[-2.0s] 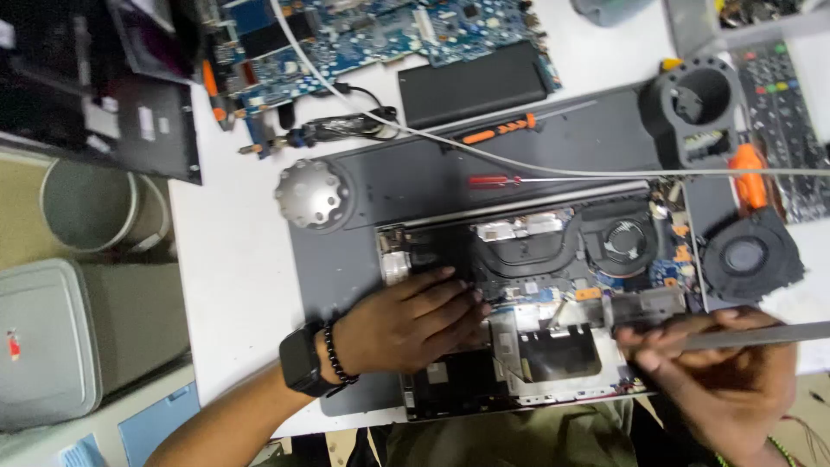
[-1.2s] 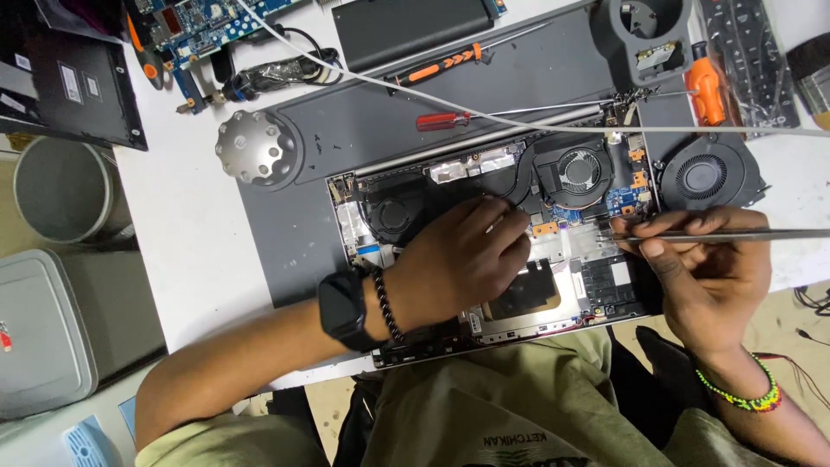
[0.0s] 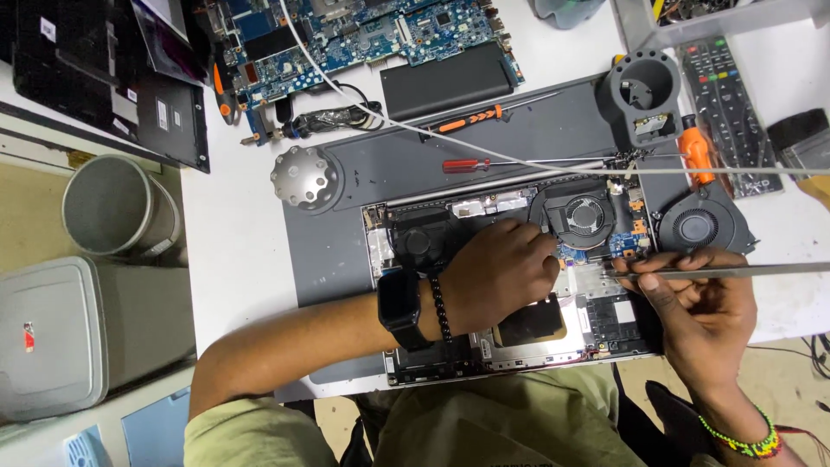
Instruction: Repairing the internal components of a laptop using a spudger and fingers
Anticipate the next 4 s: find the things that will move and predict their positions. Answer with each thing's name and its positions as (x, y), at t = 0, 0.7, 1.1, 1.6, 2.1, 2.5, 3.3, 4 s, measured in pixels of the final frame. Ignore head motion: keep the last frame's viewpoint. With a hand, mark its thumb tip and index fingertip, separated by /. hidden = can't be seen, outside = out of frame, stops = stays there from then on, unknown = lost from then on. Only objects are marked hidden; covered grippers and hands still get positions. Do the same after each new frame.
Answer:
long metal tweezers: (726, 271) (718, 271) (715, 271) (717, 271) (713, 272) stops
left hand: (533, 257)/(528, 272) (540, 266)/(527, 285) (543, 266)/(533, 278) (549, 267)/(529, 287) (579, 325)/(517, 292) (553, 263)/(519, 282) (541, 271)/(517, 287) (549, 291)/(517, 297)

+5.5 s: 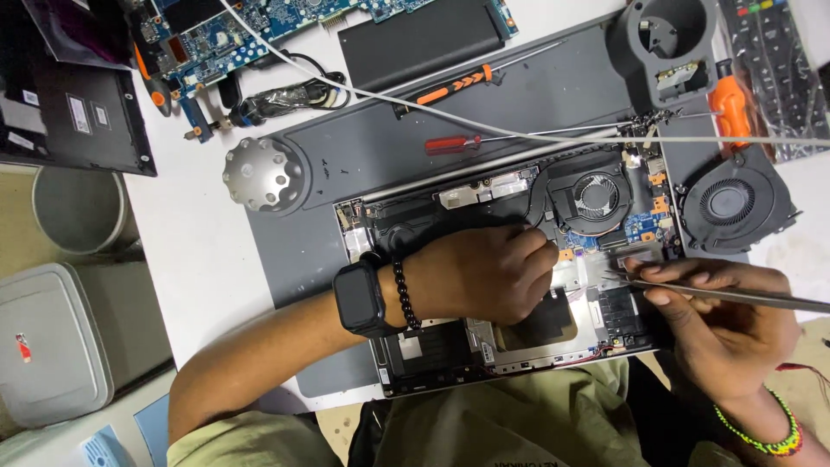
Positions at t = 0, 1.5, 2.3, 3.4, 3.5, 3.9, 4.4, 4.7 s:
long metal tweezers: (734, 294) (738, 284) (762, 259) (740, 260) stops
left hand: (537, 258)/(517, 272) (539, 266)/(521, 284) (566, 252)/(556, 267) (582, 256)/(569, 265) (587, 261)/(577, 259) (573, 253)/(562, 267) (571, 253)/(556, 269) (568, 251)/(555, 266)
right hand: (652, 296)/(708, 290) (652, 289)/(706, 282) (669, 276)/(712, 263) stops

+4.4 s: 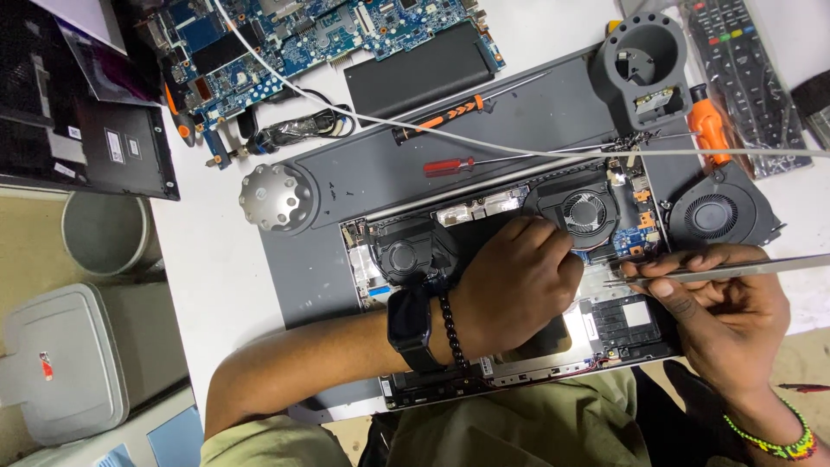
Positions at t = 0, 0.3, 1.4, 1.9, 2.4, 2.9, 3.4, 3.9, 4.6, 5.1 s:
left hand: (564, 268)/(551, 283) (561, 266)/(550, 280) (576, 261)/(557, 272) (574, 264)/(560, 271) (577, 266)/(563, 269) (563, 264)/(550, 276) (570, 291)/(556, 292) (558, 316)/(553, 295) (553, 306)/(554, 294) (564, 318)/(559, 292)

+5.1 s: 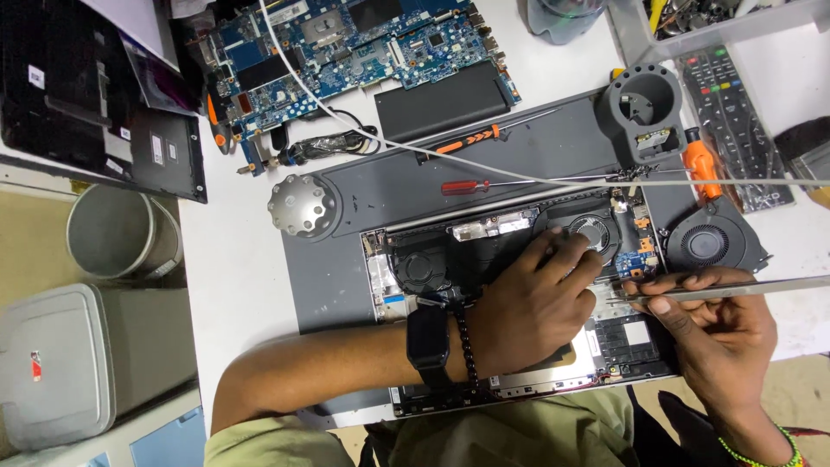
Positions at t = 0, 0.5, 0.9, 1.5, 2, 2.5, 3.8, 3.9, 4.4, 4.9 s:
long metal tweezers: (726, 292) (725, 295) (728, 293) (768, 304) (762, 312) (745, 301) (737, 291) stops
left hand: (572, 330)/(569, 304) (578, 294)/(564, 299) (576, 295)/(556, 299) (570, 281)/(600, 290) (581, 294)/(592, 302) (606, 348)/(610, 280) (607, 351)/(609, 275) (612, 357)/(609, 275) (621, 366)/(610, 275) (626, 389)/(638, 278)
right hand: (658, 306)/(688, 292) (661, 308)/(690, 294) (660, 307)/(689, 295) (709, 305)/(743, 298) (704, 311)/(727, 307) (686, 305)/(707, 299) (674, 301)/(694, 294) stops

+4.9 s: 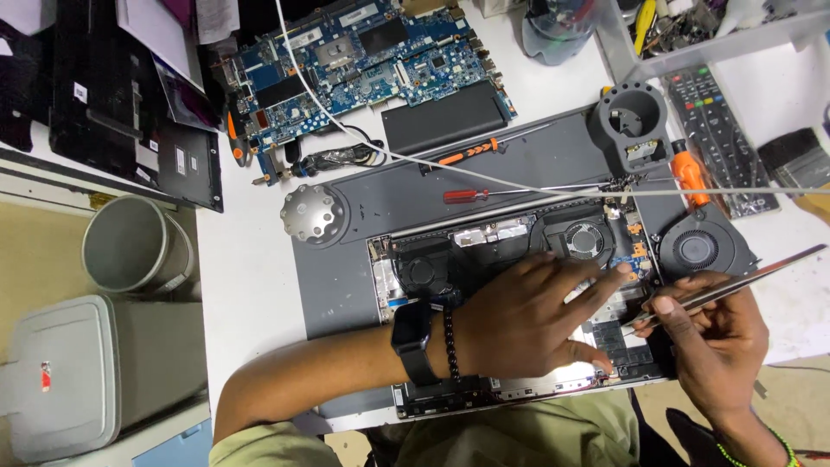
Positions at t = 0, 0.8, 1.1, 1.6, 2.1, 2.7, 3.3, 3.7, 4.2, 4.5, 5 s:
long metal tweezers: (724, 287) (690, 321) (653, 326) (654, 328) (664, 320) stops
left hand: (615, 379)/(623, 274) (432, 298)/(430, 280) (429, 302)/(429, 285) (454, 320)/(448, 306) (483, 315)/(480, 293) (483, 304)/(473, 301) (473, 298)/(471, 304) (484, 308)/(473, 301) (456, 311)/(475, 303) (458, 309)/(475, 300) (457, 304)/(480, 295)
right hand: (664, 301)/(683, 292) (652, 322)/(674, 318) (625, 337)/(642, 309) (621, 331)/(640, 315) (606, 335)/(617, 311) (607, 334)/(620, 307) stops

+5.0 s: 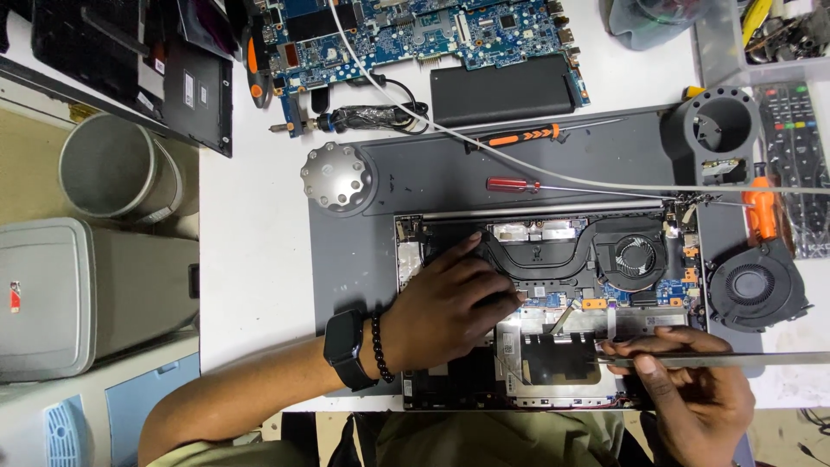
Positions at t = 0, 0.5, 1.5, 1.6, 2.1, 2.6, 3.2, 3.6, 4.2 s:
left hand: (489, 305)/(517, 301) (495, 311)/(503, 311) (499, 312)/(508, 304) (508, 309)/(507, 302) (500, 314)/(518, 307) (510, 318)/(509, 312) (508, 313)/(511, 310) (505, 310)/(512, 311) (512, 308)/(512, 312)

